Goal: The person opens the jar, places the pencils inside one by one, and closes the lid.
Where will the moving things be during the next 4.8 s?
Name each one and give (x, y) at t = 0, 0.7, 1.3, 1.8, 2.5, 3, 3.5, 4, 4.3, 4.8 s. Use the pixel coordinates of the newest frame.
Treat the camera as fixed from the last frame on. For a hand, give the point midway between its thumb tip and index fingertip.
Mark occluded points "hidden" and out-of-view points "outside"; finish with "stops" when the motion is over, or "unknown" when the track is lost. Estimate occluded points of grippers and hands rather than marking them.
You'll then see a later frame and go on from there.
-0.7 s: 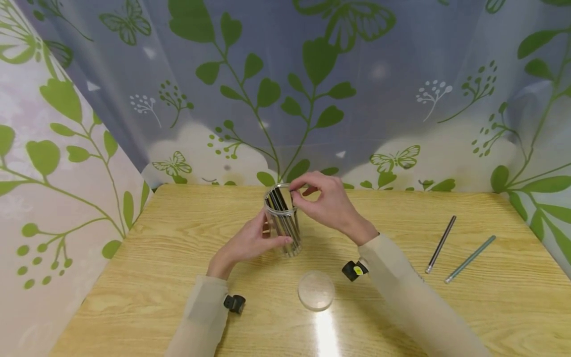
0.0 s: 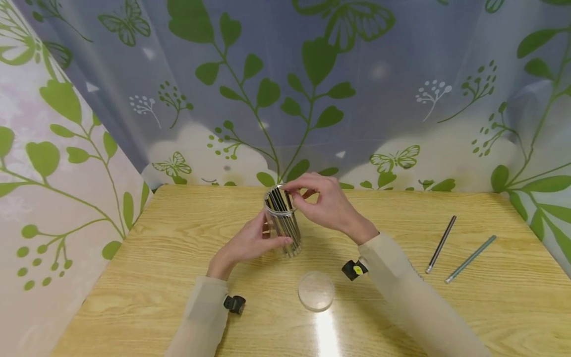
dark blue pencil: (442, 244) (442, 244) (442, 244) (442, 244) (442, 244) (442, 244) (442, 247) (439, 249) (438, 245) (437, 231)
right hand: (290, 193) (293, 193) (322, 201) (364, 207) (417, 210) (430, 221) (434, 227) (432, 228) (433, 224) (435, 208)

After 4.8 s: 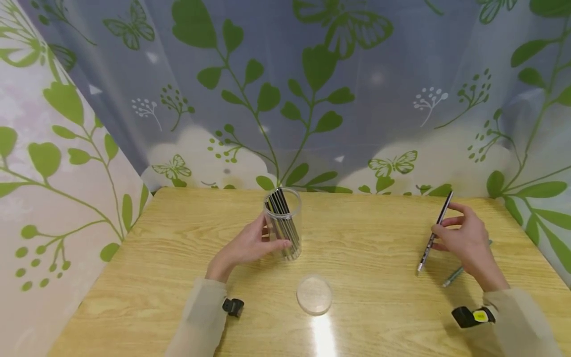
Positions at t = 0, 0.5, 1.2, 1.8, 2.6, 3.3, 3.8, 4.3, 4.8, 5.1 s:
dark blue pencil: (434, 232) (447, 209) (440, 186) (428, 162) (384, 150) (349, 159) (329, 163) (313, 171) (292, 190) (290, 205)
right hand: (432, 212) (445, 199) (443, 181) (432, 159) (395, 149) (360, 153) (345, 153) (325, 161) (302, 174) (295, 184)

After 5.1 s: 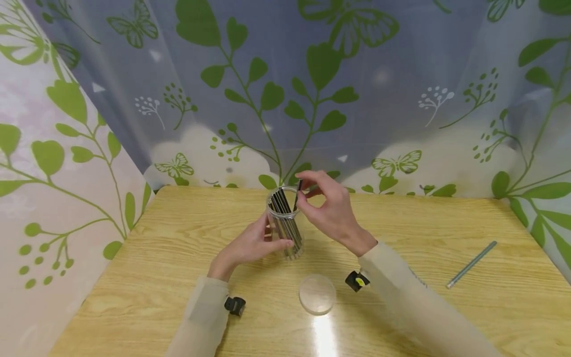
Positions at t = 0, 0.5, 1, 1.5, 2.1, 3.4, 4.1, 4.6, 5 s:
right hand: (298, 184) (294, 188) (292, 195) (289, 200) (307, 199) (426, 219) (462, 236) (461, 246) (459, 244)

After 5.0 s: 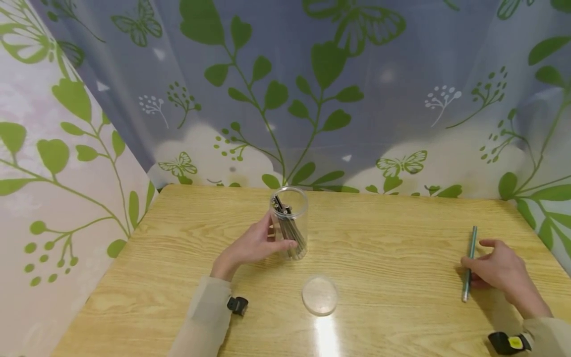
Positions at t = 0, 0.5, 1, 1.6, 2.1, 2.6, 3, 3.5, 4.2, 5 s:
teal pencil: (470, 263) (473, 248) (481, 222) (479, 199) (478, 187) (471, 173) (471, 167) (452, 169) (430, 166) (387, 158)
right hand: (465, 245) (466, 230) (474, 210) (478, 192) (475, 180) (466, 169) (461, 164) (444, 163) (419, 162) (383, 158)

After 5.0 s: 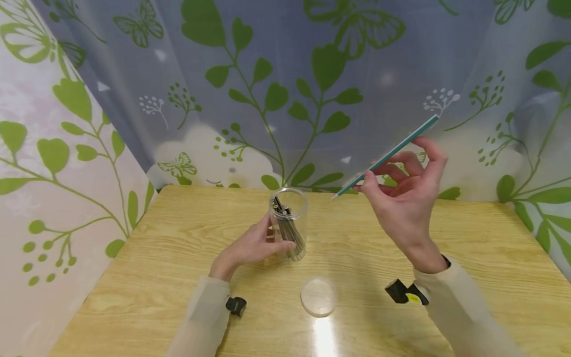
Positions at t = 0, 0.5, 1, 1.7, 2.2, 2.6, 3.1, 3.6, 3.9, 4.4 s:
teal pencil: (385, 158) (362, 161) (346, 160) (315, 186) (302, 203) (298, 213) (296, 215) hidden hidden hidden
left hand: (292, 224) (292, 225) (292, 225) (292, 227) (292, 225) (291, 223) (291, 223) (290, 223) (289, 226) (276, 230)
right hand: (382, 159) (365, 156) (354, 153) (330, 169) (312, 184) (303, 197) (304, 204) (311, 207) (334, 218) (378, 234)

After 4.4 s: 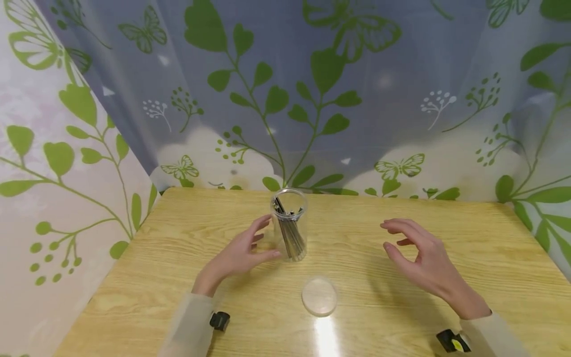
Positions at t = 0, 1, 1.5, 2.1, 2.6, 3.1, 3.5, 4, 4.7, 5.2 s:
clear round jar lid: (319, 297) (317, 295) (331, 268) (332, 206) (297, 197) (289, 201) stops
right hand: (377, 234) (319, 297) (333, 262) (333, 213) (304, 204) (293, 206) (291, 208) (297, 205) stops

